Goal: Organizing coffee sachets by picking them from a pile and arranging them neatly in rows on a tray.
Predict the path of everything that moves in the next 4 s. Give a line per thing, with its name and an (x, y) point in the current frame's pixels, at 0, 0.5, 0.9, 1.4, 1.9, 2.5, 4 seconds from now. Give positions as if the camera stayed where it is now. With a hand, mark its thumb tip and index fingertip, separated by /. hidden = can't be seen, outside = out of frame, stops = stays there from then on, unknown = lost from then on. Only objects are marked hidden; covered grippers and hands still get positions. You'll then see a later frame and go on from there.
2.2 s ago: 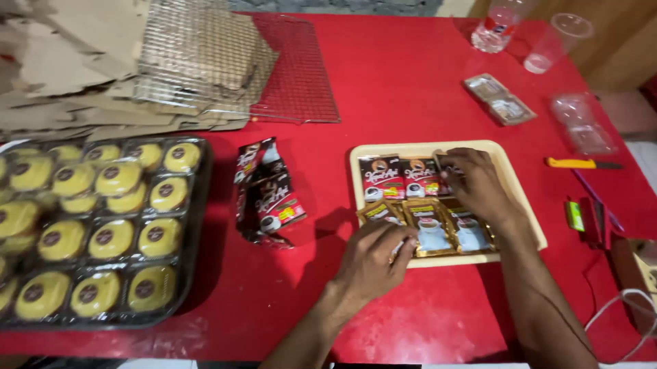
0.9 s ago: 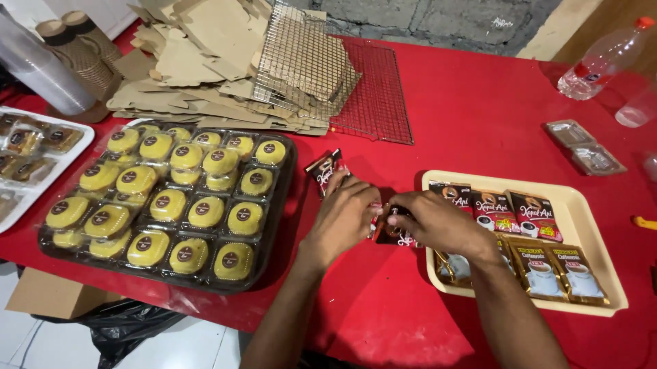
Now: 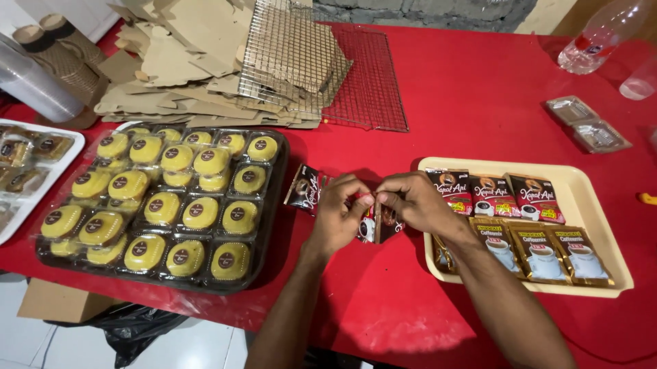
black and red Kapal Api coffee sachet: (395, 220) (402, 227) (404, 224) (411, 199) (397, 200) (427, 182) (455, 301)
black and red Kapal Api coffee sachet: (363, 224) (364, 230) (361, 230) (363, 239) stops
strip of black and red coffee sachets: (313, 193) (310, 205) (310, 208) (310, 218) stops
left hand: (376, 194)/(370, 203) (379, 196)/(373, 200) (376, 196)/(374, 200) (388, 211)/(377, 183) (386, 193)/(390, 187) (343, 187)/(353, 183) (350, 185)/(354, 192)
right hand: (376, 198)/(383, 211) (380, 223)/(383, 221) (382, 219)/(384, 223) (403, 185)/(400, 184) (398, 190)/(395, 189) (444, 161)/(448, 163) (430, 265)/(449, 270)

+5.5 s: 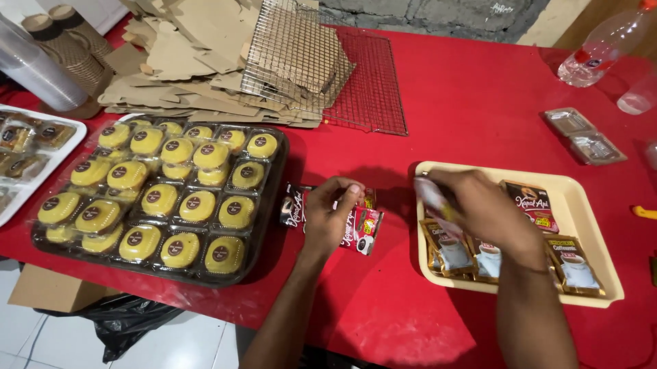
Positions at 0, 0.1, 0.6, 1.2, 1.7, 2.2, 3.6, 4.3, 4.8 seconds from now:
black and red Kapal Api coffee sachet: (436, 202) (425, 185) (421, 214) (417, 252) (409, 226) (409, 228) (403, 232) (421, 228) (405, 221)
left hand: (356, 187)/(361, 191) (355, 187)/(361, 193) (355, 189)/(361, 194) (355, 186)/(369, 192) (416, 246)/(411, 248) (417, 248)/(406, 252) (409, 251)/(404, 248) (425, 269)/(421, 261) (415, 250)/(402, 217)
right hand: (435, 206)/(414, 174) (433, 194)/(434, 199) (443, 242)/(433, 262) (420, 213)/(416, 217) (411, 195)/(419, 212) (409, 198)/(415, 211) (409, 197)/(419, 213) (431, 188)/(435, 208) (454, 179)/(448, 188)

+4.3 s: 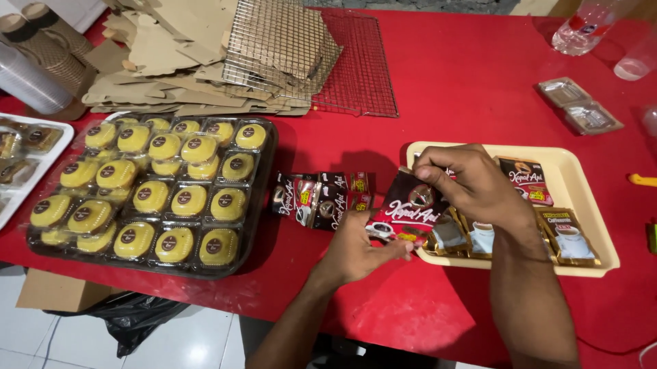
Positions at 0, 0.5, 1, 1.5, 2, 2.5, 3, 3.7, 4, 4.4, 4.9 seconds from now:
black and red Kapal Api coffee sachet: (410, 209) (398, 210) (475, 208) (572, 189) (556, 183) (556, 184) (551, 179) (558, 170) (555, 170) (547, 169) (540, 180)
left hand: (415, 250)/(412, 241) (406, 231)/(392, 199) (457, 244)/(450, 214) (409, 242)/(413, 236) (415, 244)/(418, 241) (417, 247)/(420, 244) (419, 246)/(422, 242) (525, 206)/(522, 178) (524, 208)/(518, 179) (532, 195)/(525, 165) (529, 197)/(517, 159)
right hand: (418, 168)/(423, 187) (441, 156)/(437, 167) (486, 203)/(480, 204) (593, 181)/(594, 182) (578, 181)/(590, 167) (531, 191)/(542, 178) (530, 183)/(537, 170) (533, 181)/(540, 162) (532, 184)/(546, 164) (543, 171)/(531, 153) (538, 166)/(537, 146)

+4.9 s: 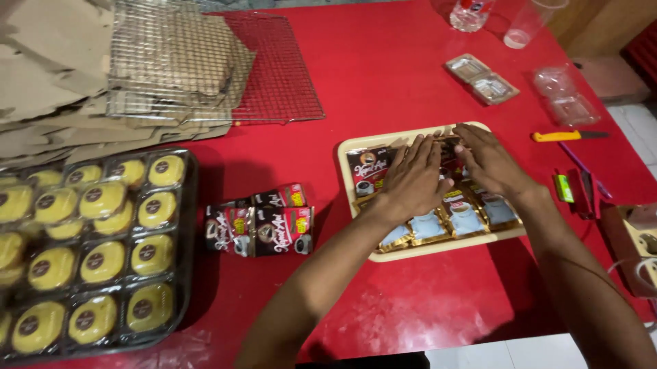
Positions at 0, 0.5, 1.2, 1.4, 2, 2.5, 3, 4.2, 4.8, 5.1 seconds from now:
black and red Kapal Api coffee sachet: (283, 231) (283, 231) (297, 228) (315, 239) (314, 245) (321, 237) (335, 231) (311, 207) (300, 217) (310, 214)
strip of black and red coffee sachets: (243, 224) (244, 219) (264, 233) (274, 245) (266, 259) (272, 250) (277, 243) (211, 267) stops
left hand: (453, 182)/(438, 146) (267, 263)/(249, 210) (285, 266)/(261, 222) (283, 243)/(275, 228) (274, 242)/(271, 245) (263, 226)/(265, 229) (281, 229)/(277, 222) (274, 209)/(264, 196) (269, 208)/(268, 207) (290, 214)/(285, 202)
right hand: (456, 149)/(453, 130) (316, 233)/(301, 209) (277, 235)/(280, 234) (282, 238)/(283, 232) (281, 235)/(279, 250) (285, 215)/(286, 226) (292, 236)/(289, 228) (311, 189)/(315, 190) (301, 218)/(303, 218) (305, 210)/(308, 214)

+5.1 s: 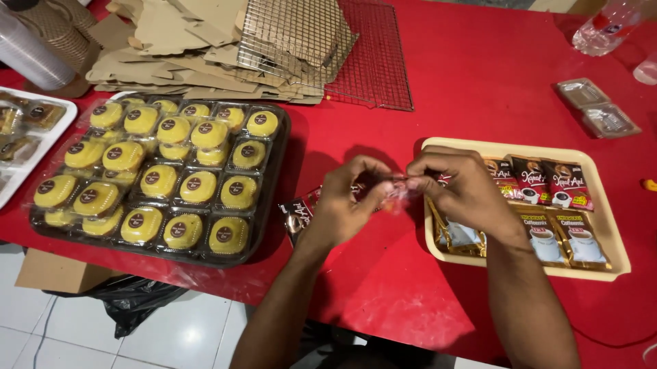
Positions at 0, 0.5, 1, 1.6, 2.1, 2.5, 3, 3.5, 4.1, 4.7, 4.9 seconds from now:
black and red Kapal Api coffee sachet: (395, 192) (398, 186) (401, 184) (448, 168) (450, 186) (412, 191) (402, 207) (404, 215) (409, 220) (397, 199) (393, 199)
left hand: (389, 183)/(387, 171) (398, 194)/(383, 180) (401, 205)/(389, 200) (360, 176)/(357, 166) (355, 176)/(356, 173) (359, 174)/(360, 171) (409, 215)/(396, 215) (409, 209)/(395, 223) (403, 200)/(391, 223) (389, 181)/(392, 186) (381, 179)/(379, 178)
right hand: (406, 182)/(409, 186) (406, 174)/(405, 178) (416, 163)/(420, 169) (445, 173)/(445, 151) (450, 181)/(469, 198) (430, 172)/(436, 183) (402, 181)/(403, 186) (397, 183)/(395, 192) (403, 183)/(402, 200) (403, 187)/(410, 194) (408, 183)/(409, 188)

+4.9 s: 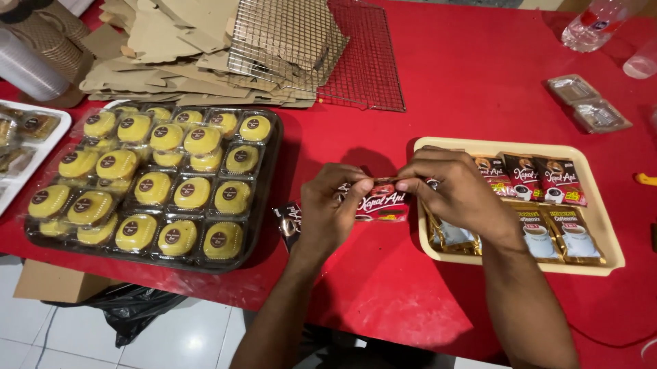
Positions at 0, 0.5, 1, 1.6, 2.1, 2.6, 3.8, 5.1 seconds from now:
black and red Kapal Api coffee sachet: (382, 200) (382, 192) (390, 197) (384, 181) (454, 156) (466, 159) (453, 167) (448, 176)
strip of black and red coffee sachets: (303, 216) (303, 216) (303, 216) (303, 216) (303, 216) (303, 216) (303, 216) (339, 218)
left hand: (370, 180)/(367, 179) (379, 185)/(376, 182) (387, 190)/(381, 189) (375, 176)/(373, 176) (424, 166)/(426, 133) (442, 168)/(446, 141) (439, 182)/(433, 160) (331, 244)/(318, 188)
right hand: (396, 184)/(398, 188) (405, 180)/(391, 173) (398, 195)/(384, 166) (400, 178)/(398, 159) (478, 132)/(473, 135) (474, 156)/(480, 145) (465, 175)/(460, 162) (371, 224)/(351, 187)

